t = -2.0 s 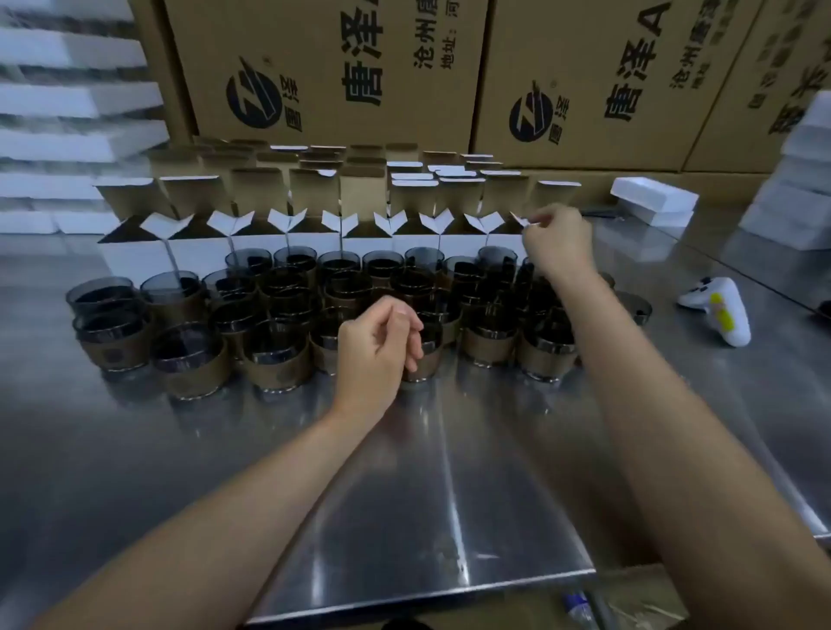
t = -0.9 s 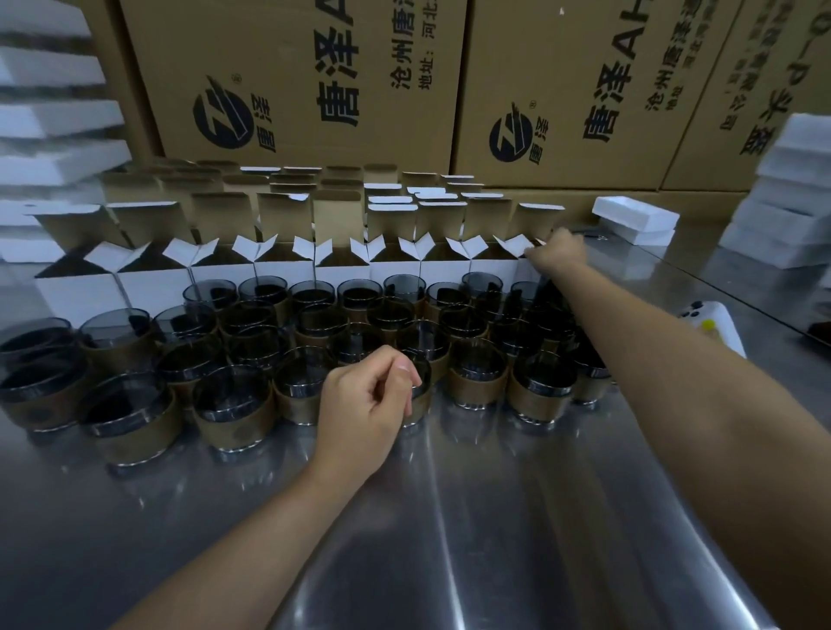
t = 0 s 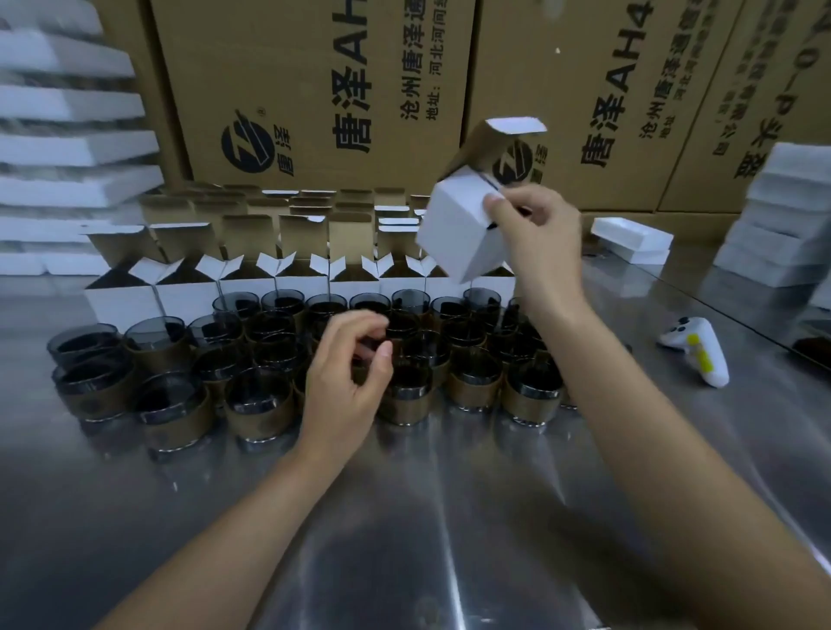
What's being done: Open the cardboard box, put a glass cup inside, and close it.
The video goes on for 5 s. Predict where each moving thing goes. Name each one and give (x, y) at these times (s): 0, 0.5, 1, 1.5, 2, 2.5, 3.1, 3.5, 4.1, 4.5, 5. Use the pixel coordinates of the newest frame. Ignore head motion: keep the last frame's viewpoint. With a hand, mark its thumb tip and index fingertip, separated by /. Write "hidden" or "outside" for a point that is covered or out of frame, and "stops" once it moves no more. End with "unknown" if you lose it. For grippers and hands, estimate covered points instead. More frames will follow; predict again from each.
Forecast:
small white cardboard box: (465, 221) (364, 347) (359, 379) (374, 442) (370, 443) (366, 447) (374, 443) (373, 439) (400, 413) stops
smoked glass cup with brown sleeve: (406, 394) (406, 394) (406, 394) hidden hidden hidden hidden (457, 372) (442, 287) (388, 347) (386, 393)
left hand: (386, 341)/(388, 319) (372, 371)/(305, 256) (346, 391)/(345, 293) (365, 492)/(371, 388) (325, 415)/(298, 418) (364, 438)/(363, 360) (368, 437)/(371, 363) (358, 453)/(359, 363) (398, 433)/(372, 333) (395, 428)/(354, 313) (389, 427)/(359, 322)
right hand: (488, 195)/(482, 202) (382, 305)/(378, 272) (412, 326)/(389, 338) (415, 425)/(388, 385) (409, 423)/(378, 349) (402, 424)/(376, 365) (425, 393)/(404, 385) (430, 381)/(421, 374) (468, 302)/(462, 265) (419, 351)/(401, 334) (424, 387)/(398, 413)

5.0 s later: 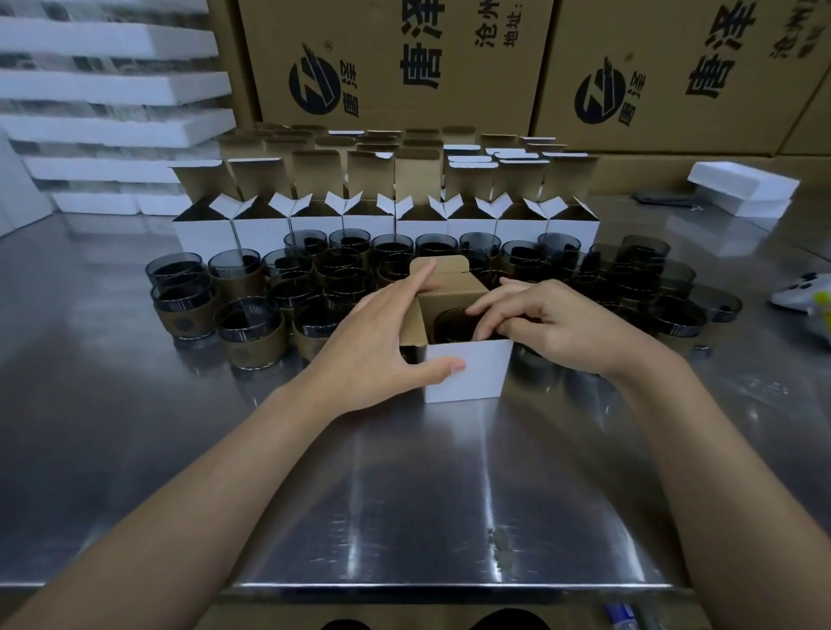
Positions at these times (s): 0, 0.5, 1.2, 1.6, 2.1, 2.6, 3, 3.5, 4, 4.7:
small white cardboard box: (465, 353) (464, 353) (464, 353) (464, 353) (462, 352) (463, 352) (462, 355) (475, 340) (668, 160) (615, 224)
left hand: (462, 359)/(434, 252) (335, 252)/(385, 269) (424, 312)/(441, 296) (427, 316)/(406, 230) (410, 312)/(444, 311) (444, 319)/(461, 291) (443, 319)/(461, 304) (436, 309)/(452, 275) (577, 330)/(591, 294) (592, 316)/(601, 295)
right hand: (498, 324)/(472, 346) (541, 282)/(509, 274) (478, 311)/(493, 247) (477, 314)/(485, 251) (478, 330)/(464, 319) (476, 325)/(455, 300) (483, 327)/(455, 314) (491, 356)/(484, 300) (663, 174)/(697, 130) (633, 228)/(616, 205)

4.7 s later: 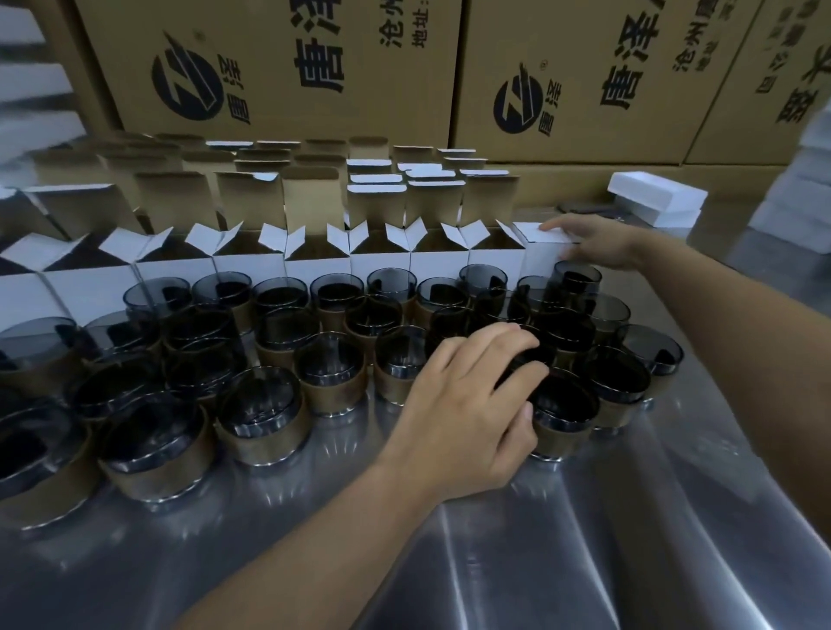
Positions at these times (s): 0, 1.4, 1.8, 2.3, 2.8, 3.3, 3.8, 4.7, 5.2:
small white cardboard box: (543, 249) (548, 266) stops
small white cardboard box: (493, 252) (476, 191) (302, 358) (359, 480) (371, 486) (362, 465) (362, 462) (360, 451) (365, 452)
smoked glass cup with brown sleeve: (462, 440) (462, 440) (462, 440) (462, 440) (462, 440) (462, 440) (462, 440) (499, 365) (477, 306)
left hand: (523, 396)/(533, 362) (571, 435)/(577, 372) (366, 558)/(428, 513) (314, 435)/(325, 399) (343, 498)/(327, 437) (304, 431)/(307, 424) (325, 468)/(318, 440) (339, 472)/(332, 409) (345, 470)/(336, 411)
right hand: (561, 254)/(543, 227) (500, 189)/(503, 187) (371, 339)/(386, 334) (366, 432)/(365, 427) (366, 418)/(372, 386) (414, 370)/(428, 372) (422, 358)/(439, 383) (504, 329)/(517, 345) (514, 303)/(492, 257)

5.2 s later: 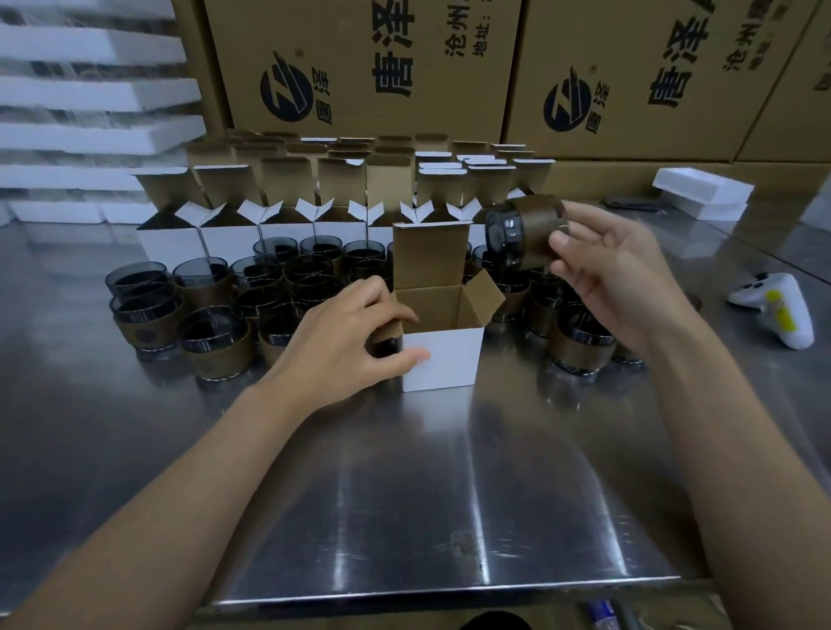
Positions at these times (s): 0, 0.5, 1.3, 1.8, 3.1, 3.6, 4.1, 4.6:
smoked glass cup with brown sleeve: (525, 234) (509, 220) (431, 309) (439, 320) hidden hidden hidden hidden
left hand: (427, 346)/(416, 318) (430, 343)/(416, 317) (433, 356)/(397, 318) (377, 279)/(369, 296) (387, 281)/(411, 306) (420, 325)/(414, 293) (418, 317)/(426, 298) (396, 300)/(419, 301)
right hand: (551, 238)/(537, 205) (540, 217)/(549, 194) (452, 312)/(436, 303) (508, 251)/(475, 244) (460, 305)/(474, 227) (461, 317)/(454, 296) (458, 317)/(456, 304) (442, 353)/(441, 286)

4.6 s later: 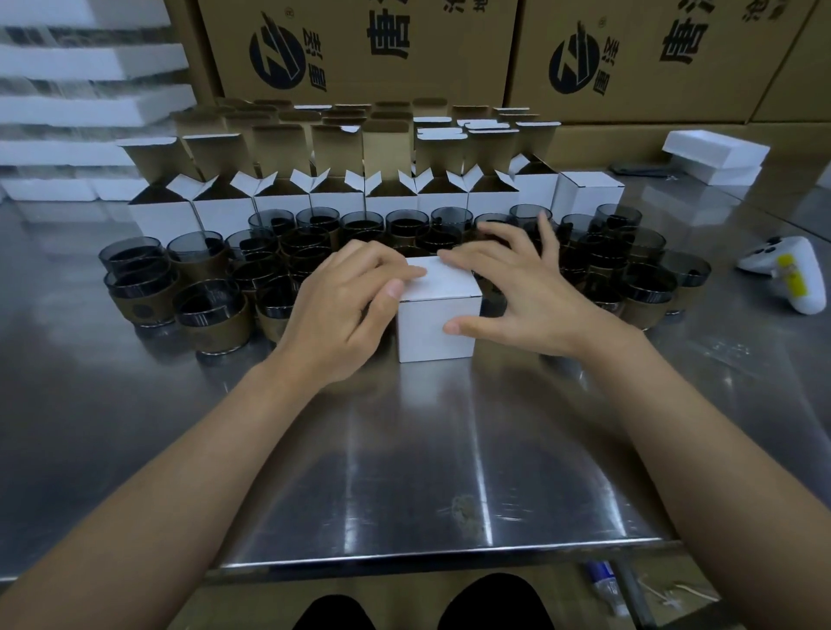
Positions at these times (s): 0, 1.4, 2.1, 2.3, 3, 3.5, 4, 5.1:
small white cardboard box: (438, 312) (544, 170) (532, 188) stops
small white cardboard box: (534, 182) (534, 182) (534, 182) (534, 182) (513, 150) (519, 100) hidden (468, 312)
left hand: (393, 268)/(417, 269) (455, 281)/(462, 271) (463, 293)/(461, 297) (462, 294)/(460, 299) (461, 301)/(453, 311) (460, 298)/(450, 310) (455, 296)/(444, 301) (446, 282)/(394, 288)
right hand: (443, 322)/(440, 254) (554, 197)/(564, 139) (545, 189)/(541, 176) (541, 159)/(541, 157) (519, 161)/(544, 167) (550, 110)/(575, 88) (567, 52)/(543, 94) (467, 243)/(484, 239)

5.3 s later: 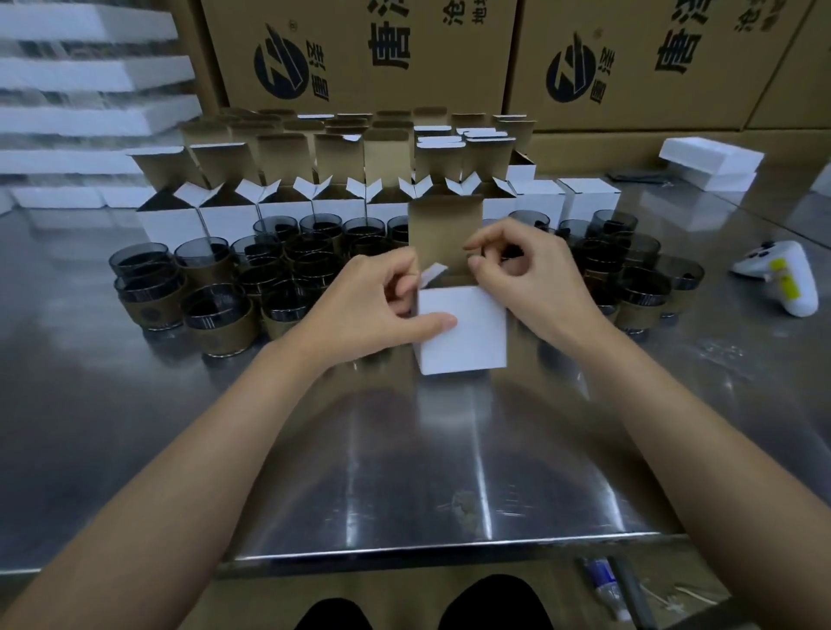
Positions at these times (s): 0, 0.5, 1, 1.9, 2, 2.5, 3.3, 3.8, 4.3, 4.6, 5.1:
small white cardboard box: (460, 322) (451, 319) (441, 312) (451, 312) (450, 314) (439, 316) (455, 307) stops
smoked glass cup with brown sleeve: (601, 305) (601, 305) (601, 305) (543, 326) (541, 326) (535, 323) (481, 248) (453, 284) (461, 290) stops
left hand: (453, 316)/(396, 294) (433, 268)/(452, 264) (380, 266)/(390, 285) (388, 261)/(403, 272) (389, 260)/(402, 273) (389, 251)/(405, 250) (414, 265)/(398, 263) (417, 273)/(406, 268) (395, 250)/(404, 252) (395, 248)/(412, 248) (429, 265)/(432, 289)
right hand: (470, 259)/(466, 252) (494, 250)/(484, 256) (483, 267)/(483, 279) (522, 304)/(522, 311) (523, 299)/(522, 309) (535, 327)/(532, 320) (515, 232)/(509, 191) (460, 291)/(449, 274) (502, 233)/(464, 224) (510, 213)/(509, 171) (520, 251)/(530, 185)

